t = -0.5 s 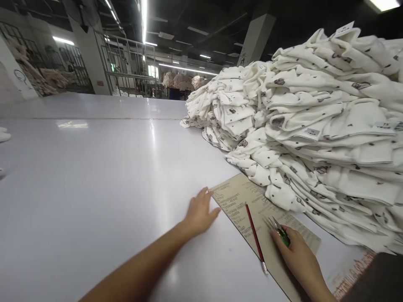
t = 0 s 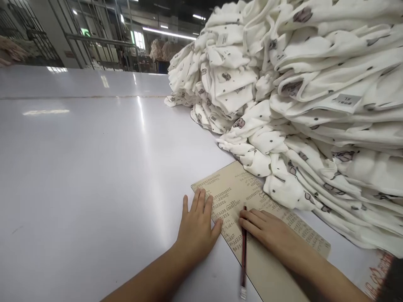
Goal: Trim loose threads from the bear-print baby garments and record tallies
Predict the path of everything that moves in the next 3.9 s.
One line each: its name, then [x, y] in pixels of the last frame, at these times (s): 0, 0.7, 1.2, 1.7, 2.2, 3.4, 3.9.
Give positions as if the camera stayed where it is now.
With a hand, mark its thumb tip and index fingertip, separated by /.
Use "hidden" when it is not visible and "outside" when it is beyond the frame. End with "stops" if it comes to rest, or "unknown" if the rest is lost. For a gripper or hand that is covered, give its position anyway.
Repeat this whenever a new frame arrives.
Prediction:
red and black pencil: [244, 251] [276, 245] [282, 238] stops
right hand: [254, 226]/[238, 224] [245, 213]/[242, 229] [239, 219]/[249, 240] [238, 217]/[246, 240] [238, 219]/[245, 240] [240, 218]/[251, 240] [237, 219]/[249, 241]

